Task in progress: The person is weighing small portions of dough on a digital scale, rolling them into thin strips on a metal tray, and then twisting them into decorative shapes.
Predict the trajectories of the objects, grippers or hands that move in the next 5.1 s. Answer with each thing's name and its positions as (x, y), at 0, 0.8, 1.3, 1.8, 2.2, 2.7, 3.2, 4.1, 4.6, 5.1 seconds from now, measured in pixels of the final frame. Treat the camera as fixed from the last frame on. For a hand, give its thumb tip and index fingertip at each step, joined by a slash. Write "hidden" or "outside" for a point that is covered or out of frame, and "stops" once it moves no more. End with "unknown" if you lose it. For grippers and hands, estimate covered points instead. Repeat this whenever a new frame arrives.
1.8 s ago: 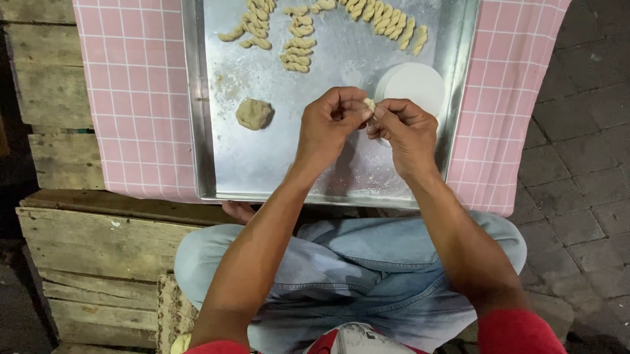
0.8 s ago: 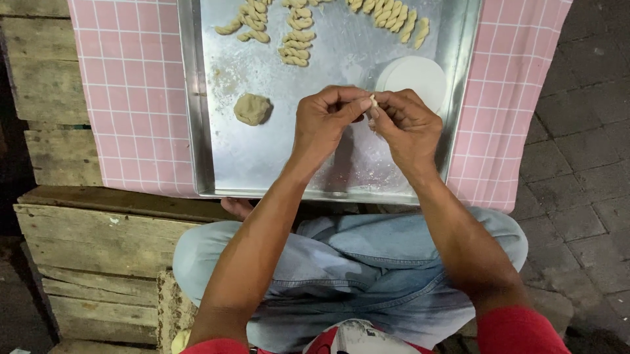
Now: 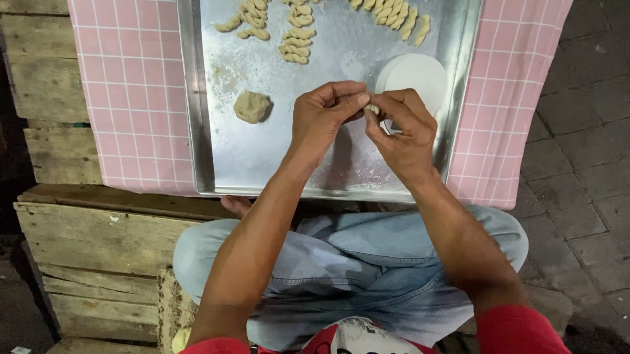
twisted dough strip: (371, 108) (348, 112) (343, 111) (346, 110) (345, 108) (318, 52) (328, 4) outside stops
large dough lump: (253, 106) (253, 106) (253, 106) (253, 106) (253, 106) (253, 106) (253, 106) (330, 123) (347, 115) (349, 104)
left hand: (367, 97)/(363, 89) (336, 109)/(341, 102) (329, 107)/(330, 104) (328, 113)/(329, 109) (332, 114)/(336, 105) (307, 57)/(310, 49) (309, 4)/(311, 4) (330, 128)/(329, 94) (348, 108)/(356, 80) (331, 108)/(357, 88)
right hand: (368, 106)/(368, 95) (357, 116)/(355, 109) (353, 115)/(349, 113) (363, 112)/(359, 104) (376, 96)/(377, 93) (377, 100)/(379, 95) (377, 102)/(380, 97) (337, 113)/(341, 98) (360, 111)/(363, 101) (362, 101)/(366, 96)

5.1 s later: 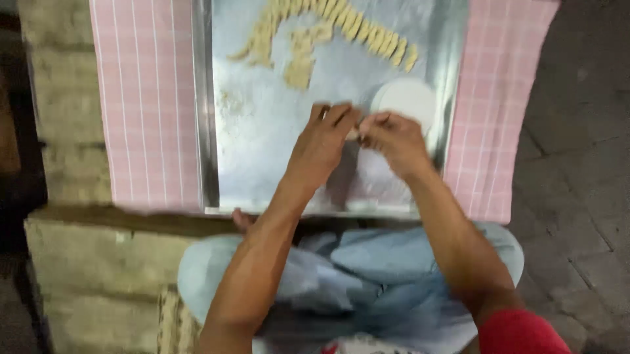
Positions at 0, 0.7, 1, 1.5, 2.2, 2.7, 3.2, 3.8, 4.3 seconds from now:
large dough lump: (349, 134) (288, 121) (264, 117) stops
small dough piece: (362, 135) (413, 117) (396, 121) (367, 129) (376, 127) (370, 127) (375, 125) (361, 123) (363, 126)
left hand: (332, 137)/(356, 120) (263, 133)/(263, 115) (316, 123)/(317, 99) (360, 120)/(362, 119) (367, 123)/(369, 125) (363, 121)/(367, 128) (364, 121)/(367, 120) (366, 124)/(367, 111) (363, 117)/(365, 112)
right hand: (360, 132)/(364, 127) (406, 117)/(412, 106) (408, 113)/(415, 102) (368, 135)/(376, 117) (369, 133)/(376, 122) (367, 134)/(373, 120) (374, 128)/(378, 115) (360, 134)/(368, 114) (360, 130)/(368, 115)

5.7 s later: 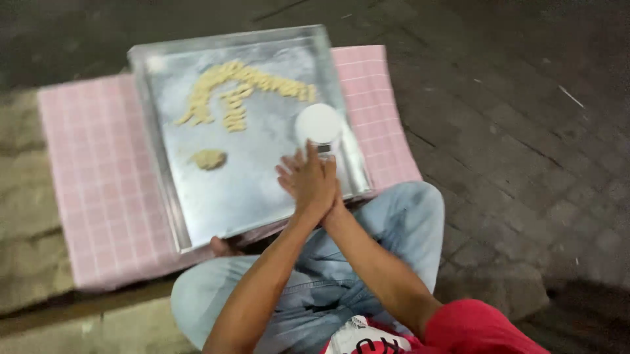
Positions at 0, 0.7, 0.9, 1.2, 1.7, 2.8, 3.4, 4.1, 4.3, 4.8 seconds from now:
large dough lump: (209, 159) (235, 172) (224, 177) (206, 186) stops
small dough piece: hidden hidden hidden hidden (304, 177) (273, 170) (274, 162) hidden hidden hidden
left hand: (334, 161)/(311, 142) (241, 173)/(227, 167) (225, 182)/(210, 177) (270, 175)/(257, 162) (299, 173)/(299, 174) (267, 166)/(267, 162) (235, 160)/(243, 161) (255, 152)/(278, 151) (269, 153)/(285, 149) (279, 167)/(288, 160)
right hand: (374, 152)/(367, 138) (299, 199)/(293, 176) (293, 201)/(297, 170) (302, 189)/(297, 181) (300, 182)/(304, 167) (273, 171)/(275, 162) (278, 165)/(277, 160) (267, 154)/(270, 125) (248, 188)/(228, 142) (300, 160)/(290, 137)

